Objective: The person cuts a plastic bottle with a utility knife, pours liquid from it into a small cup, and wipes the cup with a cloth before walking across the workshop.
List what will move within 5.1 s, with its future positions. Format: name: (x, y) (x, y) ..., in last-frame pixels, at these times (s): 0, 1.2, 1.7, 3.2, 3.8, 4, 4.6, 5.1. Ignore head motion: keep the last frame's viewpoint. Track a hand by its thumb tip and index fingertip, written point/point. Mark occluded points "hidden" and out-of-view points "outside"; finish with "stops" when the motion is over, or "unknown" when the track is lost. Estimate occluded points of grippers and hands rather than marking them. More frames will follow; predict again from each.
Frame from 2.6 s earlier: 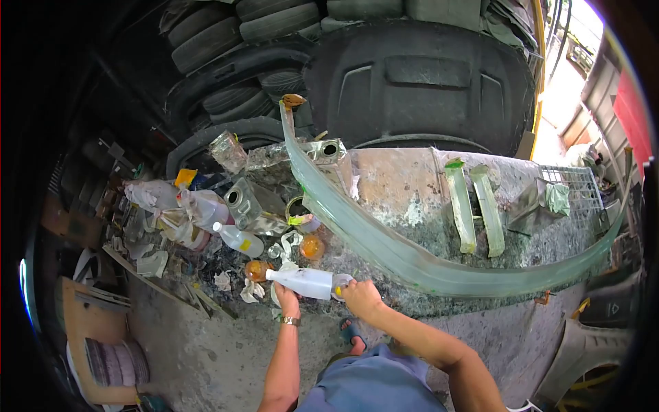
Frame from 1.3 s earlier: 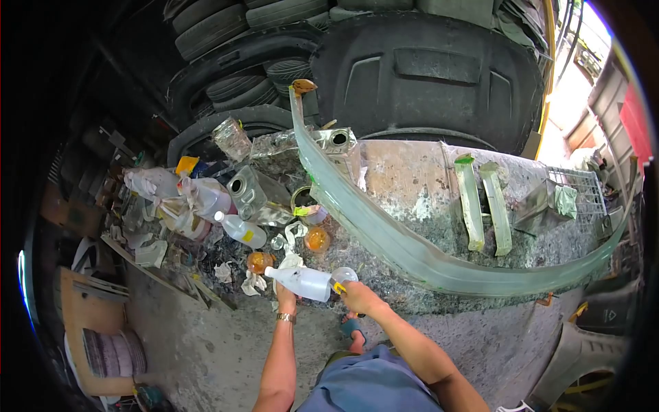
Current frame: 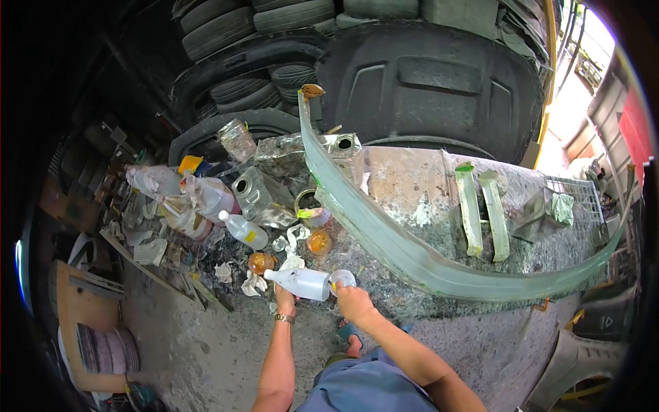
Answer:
translucent plastic bottle with white cap: (302, 282) (303, 282) (305, 282) (296, 288) (302, 283) (301, 289) (302, 312) (446, 347)
yellow utility knife: (335, 286) (339, 288) (343, 291) (342, 288) (333, 272) (330, 267) (398, 326) (463, 388)
left hand: (289, 276)/(293, 274) (289, 277)/(294, 274) (293, 277)/(297, 274) (288, 287)/(290, 284) (291, 288)/(292, 283) (290, 293)/(292, 288) (287, 303)/(291, 297) (441, 334)/(442, 335)
right hand: (341, 295)/(341, 287) (347, 299)/(346, 291) (347, 303)/(353, 294) (362, 294)/(352, 286) (341, 280)/(340, 274) (342, 268)/(341, 263) (403, 337)/(402, 328) (460, 392)/(460, 391)

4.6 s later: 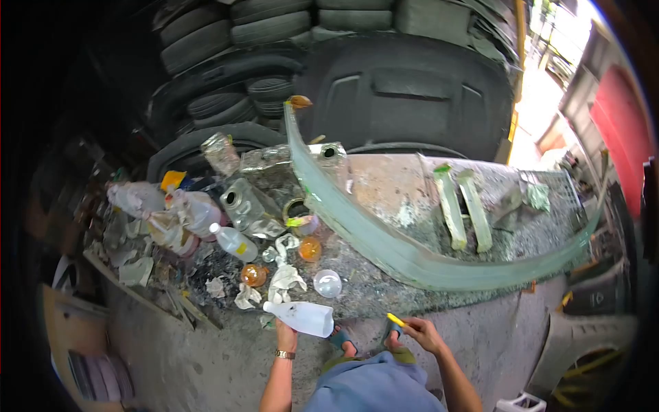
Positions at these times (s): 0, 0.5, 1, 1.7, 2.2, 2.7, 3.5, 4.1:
translucent plastic bottle with white cap: (303, 317) (428, 330) (524, 365) (570, 343) (590, 296) (599, 258) (590, 197) (588, 184)
yellow utility knife: (397, 320) (466, 375) outside (541, 397) (599, 323) (613, 267) (599, 193) (595, 180)
left hand: (287, 311)/(290, 304) (439, 324)/(440, 324) (537, 373)/(534, 368) (580, 341)/(578, 339) (600, 295)/(598, 294) (609, 258)/(607, 257) (599, 182)/(597, 183) (563, 181)/(562, 183)
right hand: (404, 329)/(402, 322) (464, 380)/(463, 378) outside (543, 396)/(539, 397) (600, 325)/(597, 326) (613, 270)/(612, 268) (601, 196)/(599, 196) (595, 180)/(595, 182)

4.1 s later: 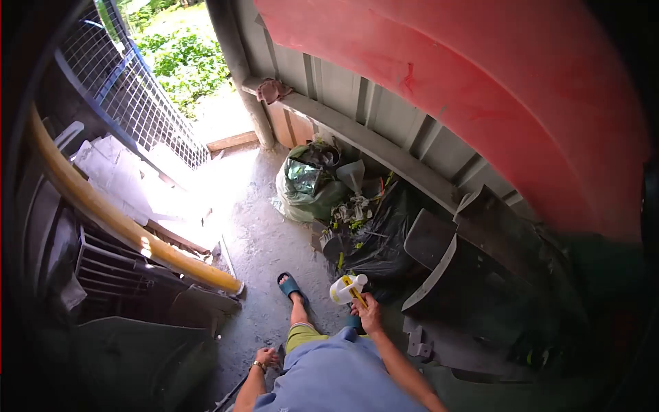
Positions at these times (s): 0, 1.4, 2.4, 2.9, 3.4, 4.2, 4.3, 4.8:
translucent plastic bottle with white cap: (347, 288) (353, 178) (360, 198) (360, 198) hidden hidden hidden hidden
yellow utility knife: (356, 295) (361, 173) (345, 324) (343, 364) (375, 409) outside outside outside
left hand: (274, 348)/(274, 351) (223, 295)/(224, 300) (255, 240)/(252, 246) (334, 315)/(332, 316) outside unknown
right hand: (353, 299)/(355, 300) (362, 175)/(361, 179) (339, 323)/(339, 324) (337, 361)/(334, 360) (369, 407)/(369, 405) outside outside outside

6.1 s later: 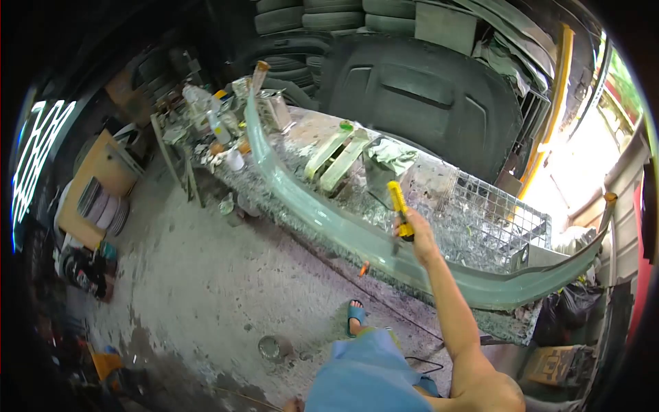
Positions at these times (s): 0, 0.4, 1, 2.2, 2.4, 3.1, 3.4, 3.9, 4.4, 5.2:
yellow utility knife: (399, 207) (414, 219) stops
pale green rag: (392, 156) (392, 156) (392, 156) (396, 156) (418, 148) (404, 251) (264, 294) (241, 331) (207, 257) (182, 222)
left hand: (294, 391)/(298, 391) (287, 379)/(294, 380) (245, 314)/(250, 320) (209, 289)/(213, 293) (209, 278)/(213, 282) (206, 249)/(208, 254) (199, 249)/(201, 253) (190, 275)/(190, 279) (185, 229)/(198, 240) (178, 223)/(184, 217)
right hand: (405, 218)/(399, 214) (420, 226)/(420, 219) (417, 156)/(423, 149) (405, 156)/(412, 153) (430, 149)/(432, 151) (404, 266)/(422, 256) (267, 292)/(272, 290) (242, 327)/(247, 327) (201, 255)/(207, 253) (178, 216)/(181, 219)

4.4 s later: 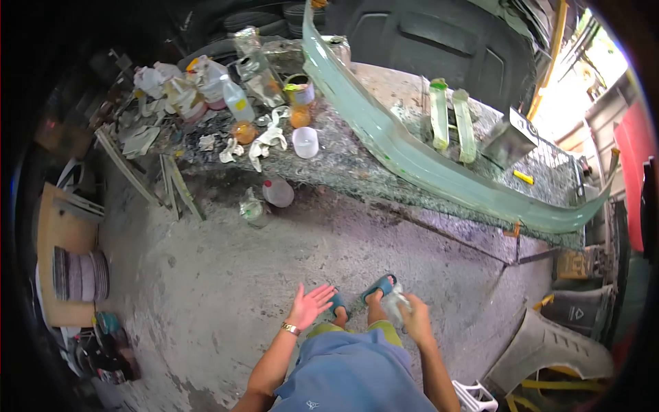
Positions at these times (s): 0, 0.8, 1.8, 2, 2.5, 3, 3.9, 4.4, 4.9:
pale green rag: (396, 303) (320, 280) hidden hidden (336, 276) (526, 128) stops
left hand: (300, 284)/(327, 286) (325, 288)/(320, 271) (293, 288)/(324, 275) (285, 285)/(320, 271) (324, 278)/(331, 252) (304, 280)/(299, 278) (275, 215)/(274, 221) (252, 148)/(249, 149) (279, 140)/(278, 143)
right hand: (398, 308)/(400, 299) (325, 279)/(310, 277) (255, 254)/(247, 219) (254, 289)/(246, 249) (343, 282)/(338, 265) (535, 142)/(538, 139) (534, 128)/(534, 125) (378, 152)/(385, 152) (313, 138)/(313, 139)

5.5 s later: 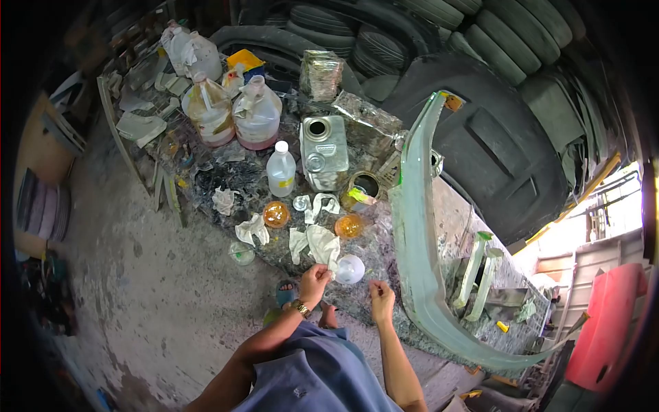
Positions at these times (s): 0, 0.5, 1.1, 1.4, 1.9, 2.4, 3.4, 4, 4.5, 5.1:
white cloth: (317, 244) (317, 243) (317, 245) (312, 246) (314, 244) (317, 244) (307, 252) (305, 250) (305, 248) (305, 245)
left hand: (330, 272)/(329, 270) (332, 270)/(331, 267) (328, 278)/(329, 276) (326, 277)/(323, 276) (327, 274)/(326, 271) (332, 276)/(332, 274) (318, 291)/(315, 291) (314, 285)/(310, 285) (300, 257)/(297, 256) (339, 283)/(317, 255)
right hand: (372, 286)/(372, 285) (363, 273)/(366, 276) (364, 271)/(365, 275) (367, 273)/(368, 278) (367, 271)/(368, 277) (367, 273)/(368, 277) (367, 272)/(367, 276) (355, 268)/(356, 272) (365, 273)/(366, 276) (364, 277)/(365, 283)

